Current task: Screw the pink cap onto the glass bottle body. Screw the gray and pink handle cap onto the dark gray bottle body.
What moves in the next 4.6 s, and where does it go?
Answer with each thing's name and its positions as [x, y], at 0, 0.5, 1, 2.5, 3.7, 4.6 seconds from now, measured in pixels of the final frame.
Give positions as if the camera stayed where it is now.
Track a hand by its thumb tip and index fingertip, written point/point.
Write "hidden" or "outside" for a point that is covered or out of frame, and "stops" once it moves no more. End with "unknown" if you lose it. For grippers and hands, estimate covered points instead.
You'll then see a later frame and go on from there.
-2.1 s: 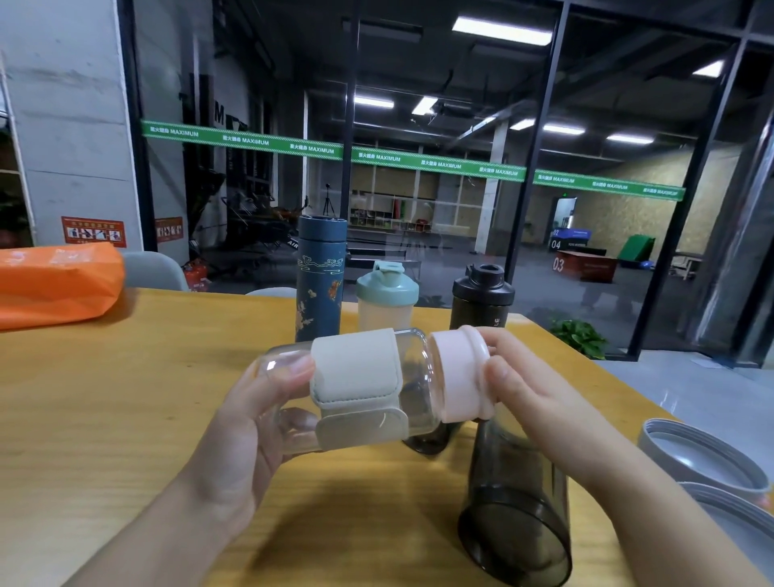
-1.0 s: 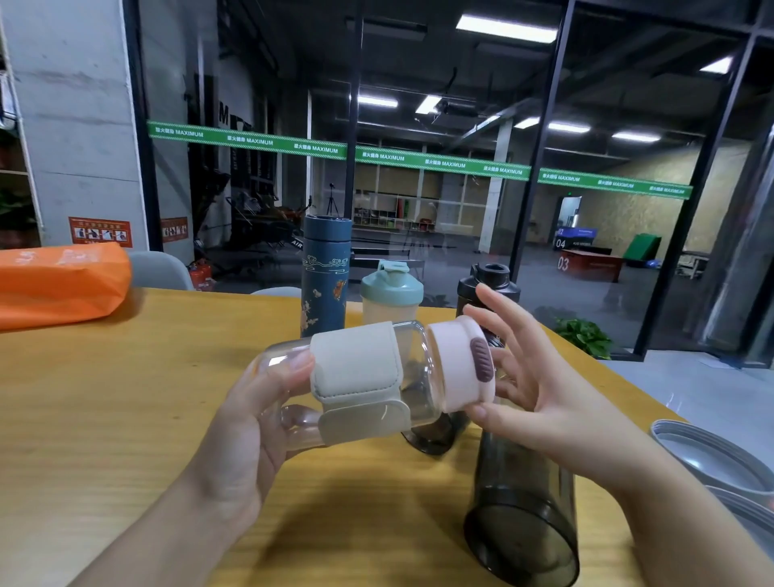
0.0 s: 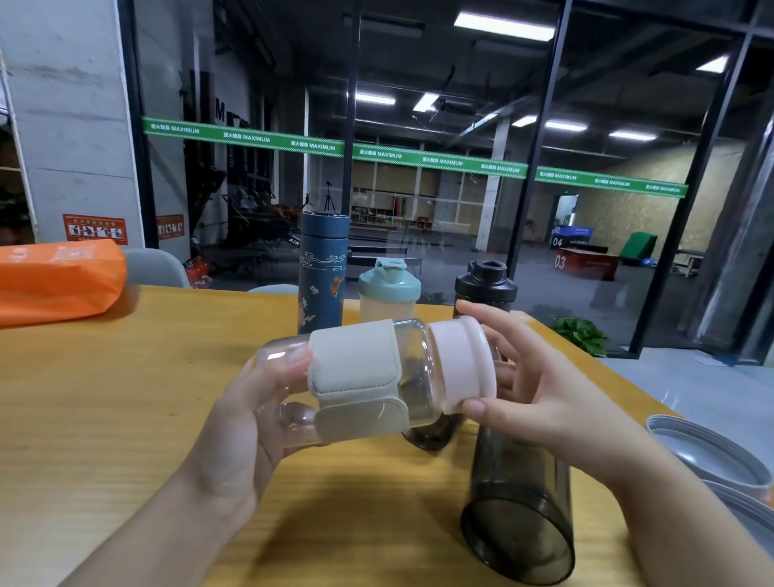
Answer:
pink round cap: [463, 364] [501, 358] [468, 328] [358, 290] [379, 287] [379, 287]
glass bottle with cream sleeve: [352, 382] [382, 384] [385, 386] [345, 355] [377, 354] [377, 354]
dark gray translucent shaker body: [518, 496] [518, 496] [518, 496] [518, 496] [529, 475] [635, 424]
left hand: [304, 373]/[336, 349] [358, 391]/[354, 340] [386, 485]/[355, 355] [365, 373]/[315, 355] [351, 384]/[334, 360] [527, 505]/[512, 451]
right hand: [459, 416]/[450, 302] [510, 354]/[467, 319] [477, 346]/[467, 294] [500, 337]/[501, 323] [497, 391]/[566, 356] [611, 340]/[599, 377]

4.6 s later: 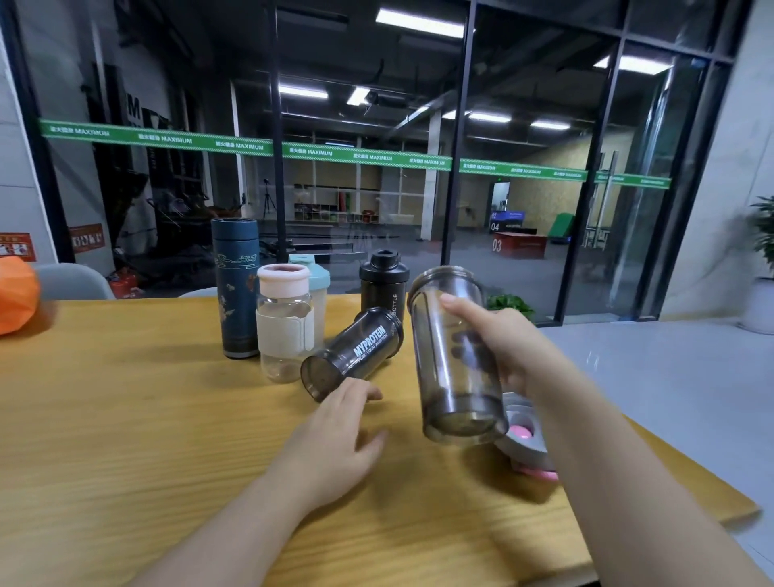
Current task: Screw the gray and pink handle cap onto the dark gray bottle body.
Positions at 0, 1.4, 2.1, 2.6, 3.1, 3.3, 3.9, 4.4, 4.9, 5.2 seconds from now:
dark gray translucent shaker body: [455, 356] [563, 336] [369, 281] [361, 306] [355, 320] [355, 322] [344, 327] [334, 327] [347, 334] [333, 327]
gray cap with pink handle: [530, 438] [470, 382] [275, 329] [267, 331] [270, 327] [267, 332] [258, 338] [251, 337] [258, 335] [235, 328]
left hand: [391, 426]/[384, 391] [494, 425]/[450, 347] [291, 367]/[268, 295] [280, 356]/[263, 301] [293, 356]/[259, 293] [284, 350]/[255, 296] [301, 362]/[263, 295] [291, 369]/[251, 294] [296, 377]/[262, 292] [267, 356]/[238, 291]
right hand: [434, 299]/[449, 330] [512, 296]/[530, 303] [354, 318]/[396, 228] [353, 348]/[358, 271] [351, 358]/[321, 290] [352, 362]/[313, 297] [331, 366]/[296, 308] [379, 300]/[385, 280] [394, 301]/[383, 341] [382, 309]/[377, 321]

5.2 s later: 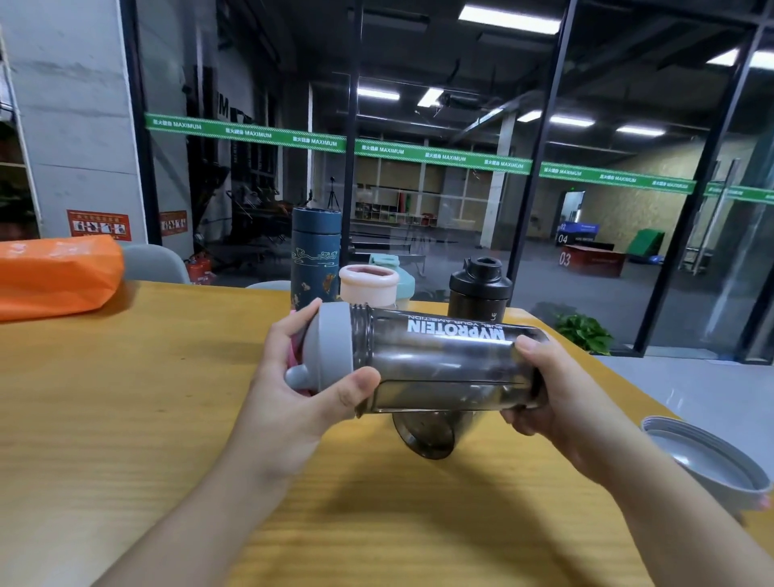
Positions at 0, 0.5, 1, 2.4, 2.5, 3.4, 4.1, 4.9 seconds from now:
gray cap with pink handle: [327, 353] [331, 358] [334, 363] [321, 361] [320, 359] [320, 363] [319, 362] [310, 361]
left hand: [376, 408]/[332, 300] [375, 405]/[341, 302] [386, 418]/[340, 307] [353, 372]/[325, 291] [351, 371]/[324, 291] [350, 363]/[326, 298] [359, 369]/[330, 295] [332, 352]/[318, 299]
right hand: [505, 339]/[491, 353] [520, 351]/[500, 312] [511, 352]/[489, 354] [509, 405]/[491, 324] [511, 391]/[486, 337] [513, 401]/[499, 312] [521, 398]/[487, 344] [512, 412]/[503, 305]

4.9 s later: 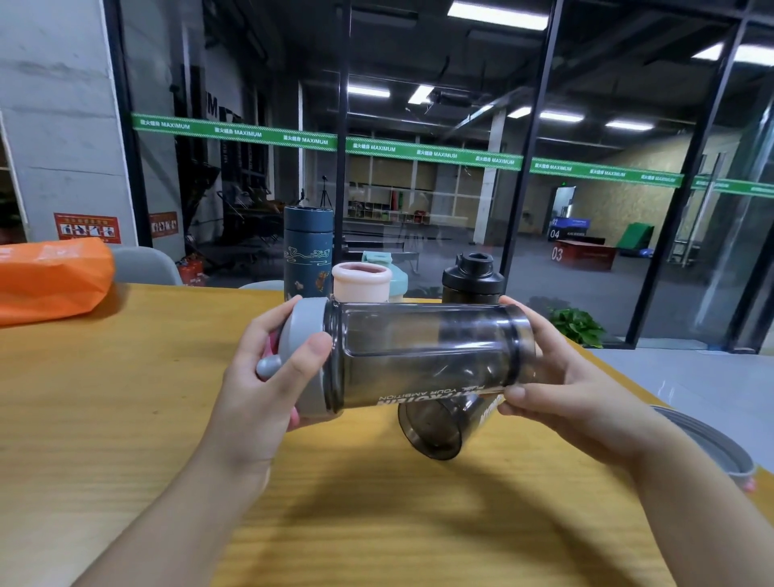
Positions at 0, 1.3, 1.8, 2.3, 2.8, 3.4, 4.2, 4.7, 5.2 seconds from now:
dark gray translucent shaker body: [433, 353] [435, 357] [439, 360] [437, 351] [431, 357] [437, 365] [430, 360] [441, 370] [440, 371]
gray cap with pink handle: [304, 358] [306, 359] [312, 359] [311, 351] [299, 358] [316, 357] [305, 370] [321, 364] [321, 368]
left hand: [325, 348]/[311, 297] [326, 348]/[317, 299] [341, 361]/[323, 298] [337, 357]/[316, 289] [319, 342]/[315, 303] [345, 365]/[321, 295] [326, 338]/[325, 323] [349, 366]/[335, 308] [344, 361]/[333, 310]
right hand: [505, 404]/[494, 299] [498, 400]/[489, 296] [514, 353]/[482, 360] [511, 329]/[484, 308] [502, 381]/[479, 317] [506, 328]/[471, 395] [510, 354]/[487, 295] [504, 328]/[501, 376] [490, 329]/[463, 351]

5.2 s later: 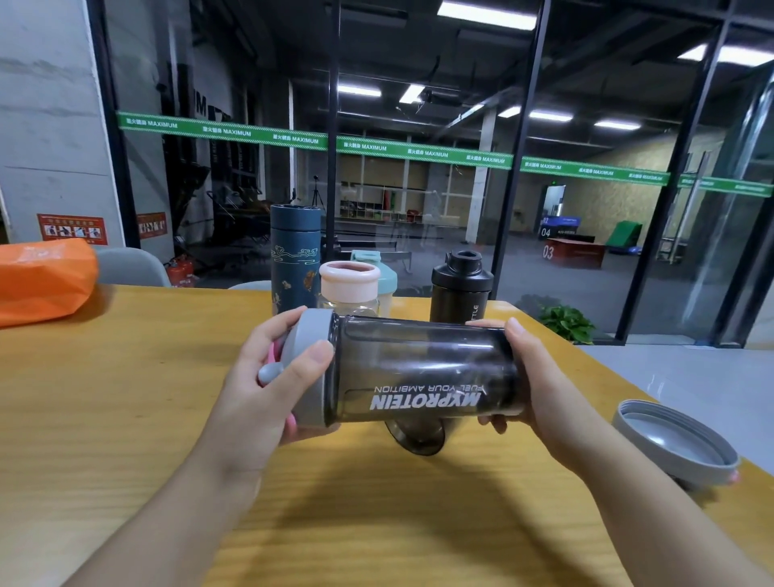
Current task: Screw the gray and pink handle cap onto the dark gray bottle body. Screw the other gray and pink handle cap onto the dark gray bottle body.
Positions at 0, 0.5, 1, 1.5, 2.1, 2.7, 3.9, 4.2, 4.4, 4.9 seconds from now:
dark gray translucent shaker body: [427, 369] [431, 364] [431, 364] [356, 339] [273, 358] [289, 373] stops
gray cap with pink handle: [305, 368] [307, 365] [308, 358] [243, 289] [268, 254] [285, 275] [293, 274] stops
dark gray translucent shaker body: [418, 436] [418, 436] [418, 436] [418, 436] [418, 436] [418, 436] [418, 436] [418, 436] [418, 436] [458, 388]
gray cap with pink handle: [676, 443] [676, 443] [676, 443] [676, 443] [676, 443] [676, 443] [529, 348] [450, 342] [413, 371] [378, 373]
left hand: [328, 360]/[318, 308] [333, 368]/[323, 307] [350, 386]/[319, 296] [370, 393]/[352, 318] [322, 362]/[263, 300] [318, 369]/[253, 310] [371, 384]/[304, 279] [422, 416]/[373, 312] [455, 451]/[380, 320] [424, 424]/[351, 312]
right hand: [477, 326]/[450, 349] [497, 346]/[477, 322] [493, 325]/[474, 350] [443, 335]/[387, 357] [473, 341]/[469, 334] [524, 360]/[540, 344] [539, 353]/[507, 330] [478, 347]/[487, 302] [439, 369]/[452, 314] [416, 378]/[418, 336]

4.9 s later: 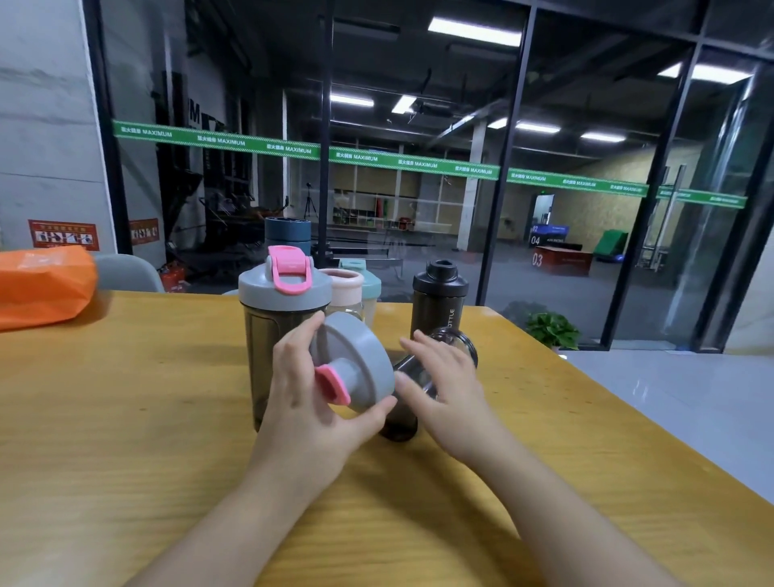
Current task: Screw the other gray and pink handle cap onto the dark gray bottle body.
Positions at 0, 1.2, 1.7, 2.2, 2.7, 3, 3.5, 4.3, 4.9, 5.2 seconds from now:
dark gray translucent shaker body: [424, 378] [481, 385] [431, 352] [404, 354] [427, 360] [432, 359] [433, 362] [470, 400] [470, 407] [471, 406]
gray cap with pink handle: [353, 362] [360, 372] [338, 361] [309, 343] [324, 352] [327, 354] [329, 356] [391, 385] [382, 403] [388, 405]
left hand: [396, 410]/[334, 313] [414, 438]/[353, 317] [373, 391]/[358, 321] [344, 364]/[320, 321] [373, 372]/[320, 313] [386, 401]/[323, 317] [389, 408]/[326, 330] [415, 440]/[382, 349] [405, 433]/[376, 360] [408, 424]/[381, 366]
right hand: [392, 372]/[395, 336] [460, 368]/[510, 335] [413, 389]/[450, 308] [404, 410]/[406, 315] [418, 409]/[394, 320] [429, 406]/[391, 324] [456, 341]/[482, 278] [500, 393]/[484, 391] [501, 401]/[488, 384] [512, 412]/[493, 375]

